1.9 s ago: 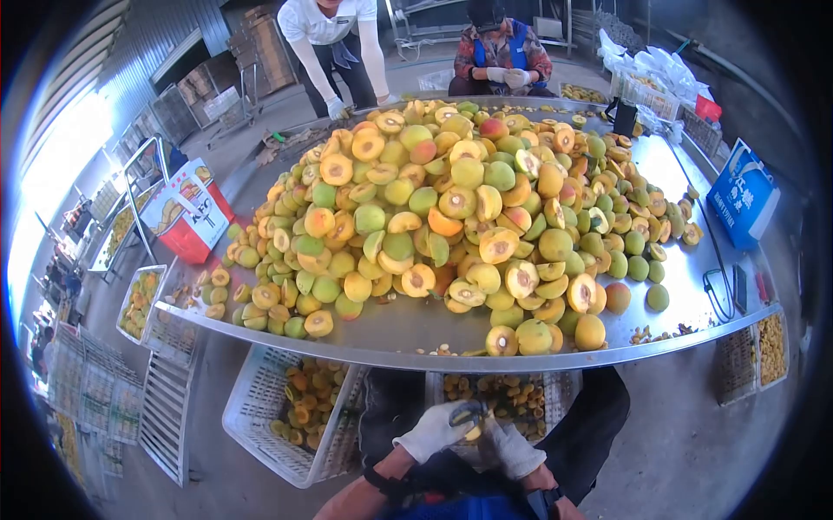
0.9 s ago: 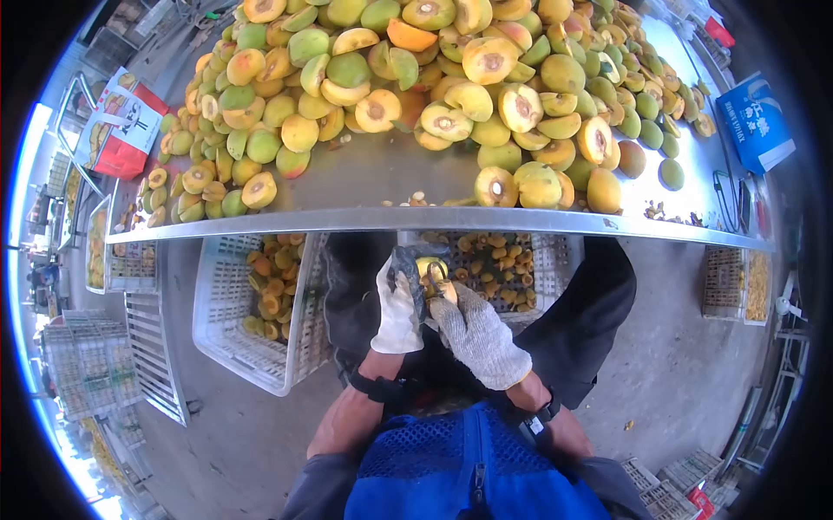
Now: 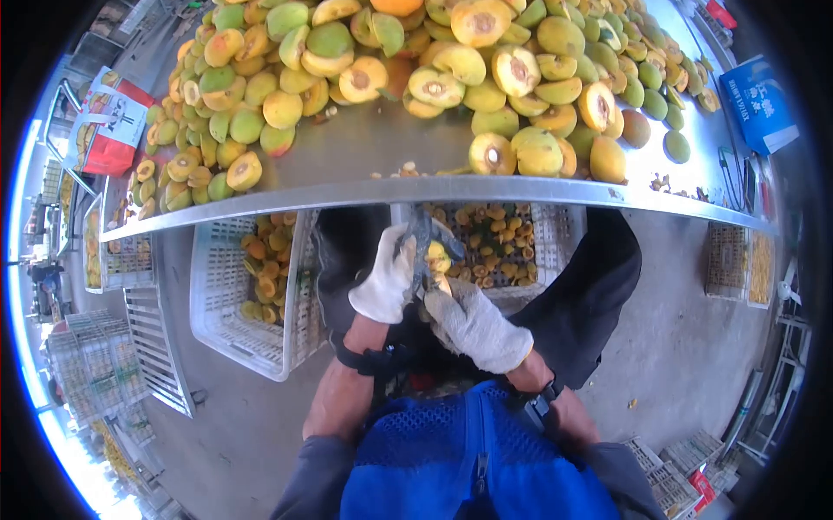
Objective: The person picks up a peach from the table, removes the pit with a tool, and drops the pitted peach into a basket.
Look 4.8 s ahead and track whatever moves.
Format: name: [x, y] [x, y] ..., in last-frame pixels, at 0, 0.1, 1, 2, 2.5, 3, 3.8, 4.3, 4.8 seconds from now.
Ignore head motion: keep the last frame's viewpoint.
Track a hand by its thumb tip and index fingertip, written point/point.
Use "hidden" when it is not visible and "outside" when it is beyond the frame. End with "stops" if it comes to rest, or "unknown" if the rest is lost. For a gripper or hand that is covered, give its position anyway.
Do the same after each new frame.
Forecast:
pitting tool with wooden handle: [440, 281] [442, 280] [465, 272] [459, 258] [443, 262] [418, 256] [418, 267] [420, 285] [466, 274]
yellow peach half: [437, 256] [437, 256] [416, 246] hidden hidden hidden hidden hidden hidden
orange-yellow peach half: [243, 170] [243, 170] [243, 170] [257, 171] [379, 224] [407, 231] [401, 244] [409, 255] [398, 246]
left hand: [427, 251]/[421, 230] [412, 237]/[430, 231] [366, 215]/[411, 189] [261, 174]/[225, 137] [370, 218]/[364, 184] [373, 235]/[386, 204] [365, 224]/[405, 218] [413, 265]/[437, 241] [342, 213]/[403, 202]
right hand: [430, 301]/[428, 315] [432, 301]/[429, 319] [483, 286]/[477, 322] [455, 270]/[448, 290] [436, 287]/[442, 268] [414, 278]/[423, 267] [413, 292]/[410, 304] [415, 309]/[411, 333] [477, 286]/[468, 327]

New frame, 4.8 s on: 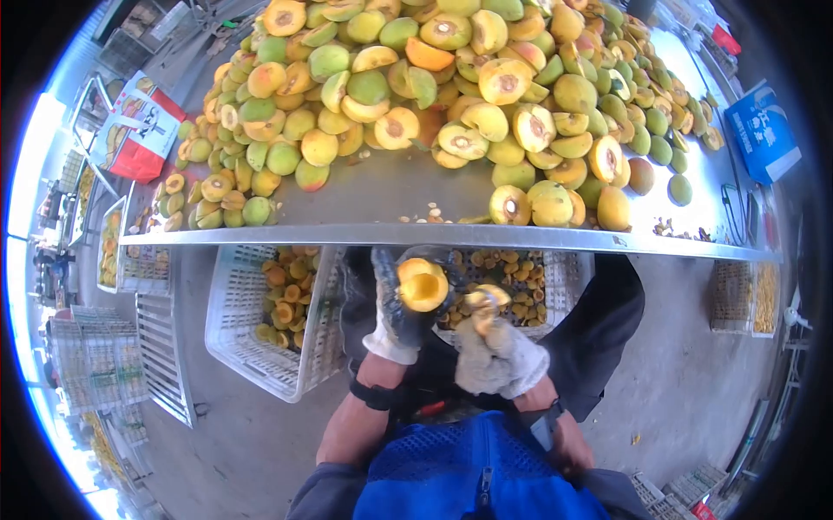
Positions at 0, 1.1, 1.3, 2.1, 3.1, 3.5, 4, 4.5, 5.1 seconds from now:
pitting tool with wooden handle: [483, 312] [483, 294] [459, 287] [435, 288] [439, 303] [438, 306] [445, 306] [486, 316] [493, 287]
yellow peach half: [319, 147] [316, 178] [370, 239] [416, 266] [438, 278] [435, 280] [450, 281] [434, 282] hidden
left hand: [374, 251]/[429, 245] [320, 196]/[318, 156] [308, 229]/[377, 213] [374, 246]/[417, 244] [434, 273]/[439, 250] [409, 265]/[437, 258] [427, 273]/[456, 258] [387, 256]/[438, 246] [430, 218]/[411, 181]
right hand: [493, 322]/[483, 358] [475, 313]/[470, 324] [452, 326]/[455, 299] [429, 314]/[424, 317] [433, 318]/[437, 334] [431, 326]/[432, 347] [443, 331]/[440, 354] [496, 326]/[489, 363] [491, 299]/[480, 320]

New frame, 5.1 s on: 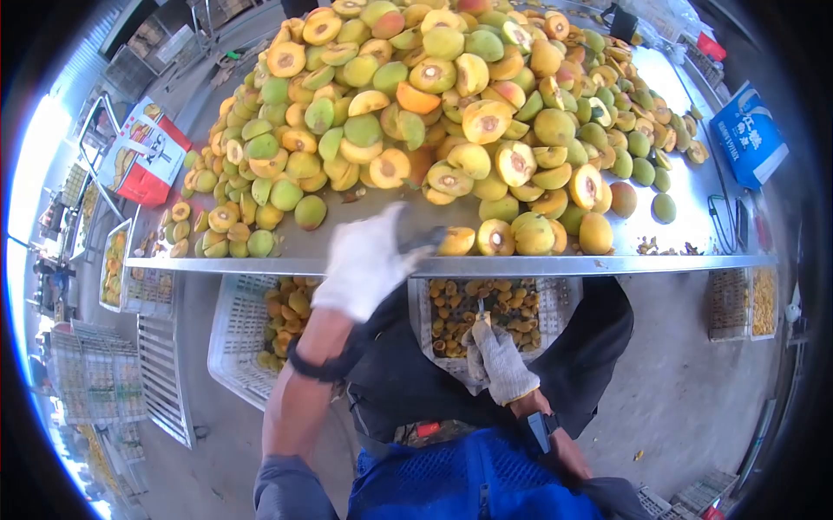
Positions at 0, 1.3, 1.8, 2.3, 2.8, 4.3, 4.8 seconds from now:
pitting tool with wooden handle: [482, 313] [451, 318] [452, 329] [446, 339] [446, 333] [459, 331] [430, 326]
orange-yellow peach half: [456, 240] [444, 303] [449, 306] [449, 324] [452, 318] hidden hidden
green and red peach half: [310, 212] [310, 212] [310, 212] [310, 212] [310, 212] [382, 314] [418, 309]
left hand: [419, 251]/[402, 218] [421, 307]/[431, 277] [431, 304]/[435, 278] [448, 325]/[453, 291] [419, 283]/[459, 293] [365, 314]/[365, 292] [398, 299]/[409, 282]
right hand: [480, 324]/[470, 344] [446, 344]/[452, 333] [445, 352]/[438, 354] [450, 353]/[438, 380] [455, 349]/[445, 382] [449, 351]/[447, 345] [429, 346]/[434, 339]

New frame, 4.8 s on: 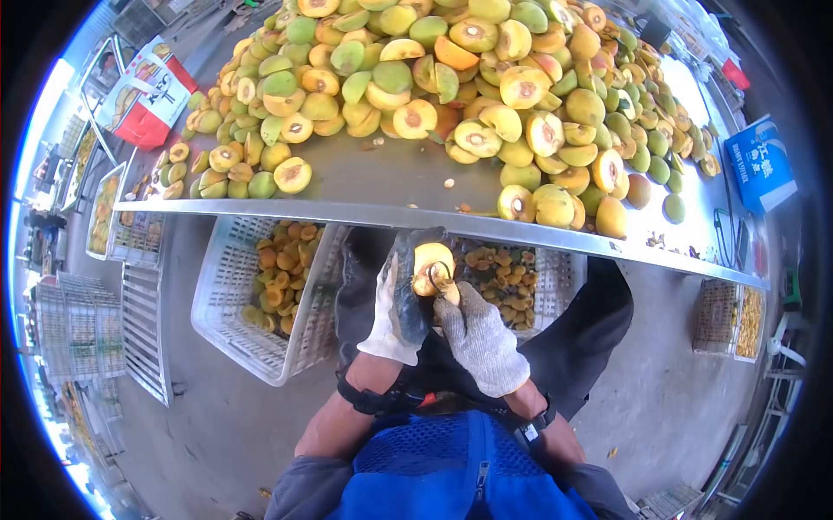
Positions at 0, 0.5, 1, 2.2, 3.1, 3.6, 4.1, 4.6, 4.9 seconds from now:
pitting tool with wooden handle: [445, 285] [444, 286] [446, 289] [467, 306] [472, 284] [433, 262] [435, 264] [437, 261] [437, 275]
green peach half: [293, 174] [293, 174] [293, 174] [293, 174] [299, 170] [419, 240] [423, 244] [427, 242] [430, 253]
left hand: [414, 253]/[426, 236] [425, 254]/[423, 239] [417, 244]/[433, 236] [398, 242]/[452, 251] [321, 175]/[302, 144] [390, 243]/[407, 217] [401, 239]/[403, 216] [402, 241]/[406, 215] [410, 250]/[398, 223]
right hand: [443, 306]/[447, 300] [438, 302]/[443, 296] [444, 306]/[439, 308] [480, 315]/[473, 348] [461, 309]/[456, 310] [428, 286]/[434, 282] [430, 282]/[433, 274] [434, 278]/[434, 270] [431, 291]/[424, 296]

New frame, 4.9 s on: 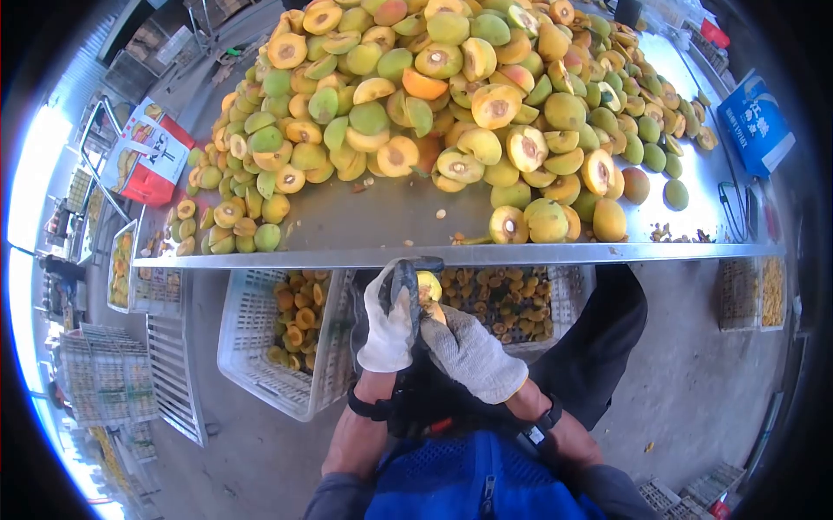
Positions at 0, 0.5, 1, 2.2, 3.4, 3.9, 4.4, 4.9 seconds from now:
pitting tool with wooden handle: [433, 309] [432, 305] [440, 317] [522, 304] [477, 300] [473, 314] [468, 337] [526, 299]
green peach half: [427, 287] [421, 289] [445, 304] hidden hidden hidden hidden hidden
yellow peach half with reddish pit: [509, 226] [509, 226] [509, 226] [510, 217] [466, 279] [468, 293] [484, 319] [329, 290]
left hand: [405, 288]/[393, 263] [377, 261]/[422, 262] [426, 280]/[443, 280] [515, 234]/[498, 204] [450, 275]/[443, 250] [455, 270]/[466, 258] [458, 284]/[496, 299] [344, 290]/[325, 258]
right hand: [428, 326]/[425, 330] [433, 321]/[431, 347] [444, 333]/[441, 364] [522, 315]/[510, 335] [475, 322]/[473, 311] [472, 333]/[461, 355] [481, 344]/[464, 372] [526, 308]/[512, 339]

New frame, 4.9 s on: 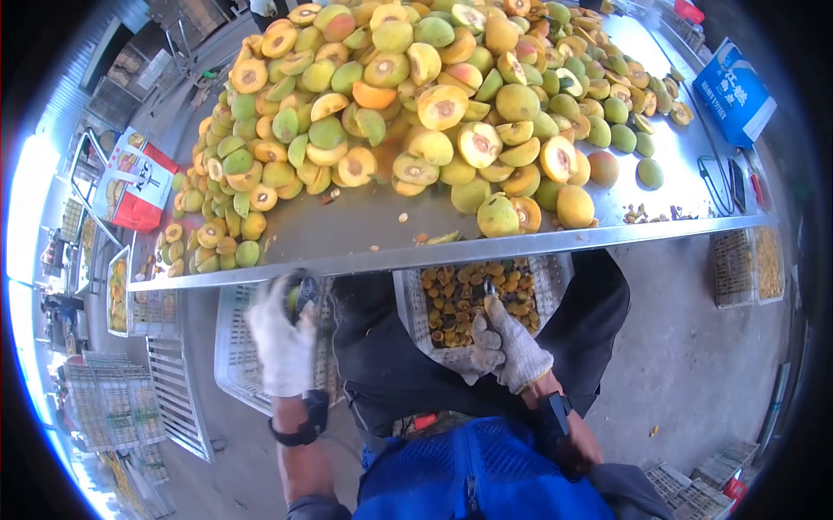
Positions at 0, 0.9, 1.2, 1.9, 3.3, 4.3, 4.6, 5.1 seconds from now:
pitting tool with wooden handle: [489, 294] [451, 282] [441, 288] [442, 300] [442, 305] [454, 326] [482, 319] [466, 308]
yellow-green peach half: [414, 169] [410, 241] [417, 264] [435, 272] [446, 283] [441, 282] [398, 289] hidden
left hand: [310, 297]/[291, 269] [398, 250]/[389, 212] [387, 255]/[401, 232] [413, 267]/[417, 242] [432, 264]/[451, 260] [396, 268]/[443, 259] [405, 291]/[391, 260] [304, 257]/[279, 227]
right hand: [491, 302]/[480, 334] [447, 304]/[447, 296] [431, 313]/[437, 301] [431, 317]/[422, 320] [446, 322]/[444, 357] [450, 350]/[451, 373] [474, 330]/[476, 354] [464, 321]/[463, 337]

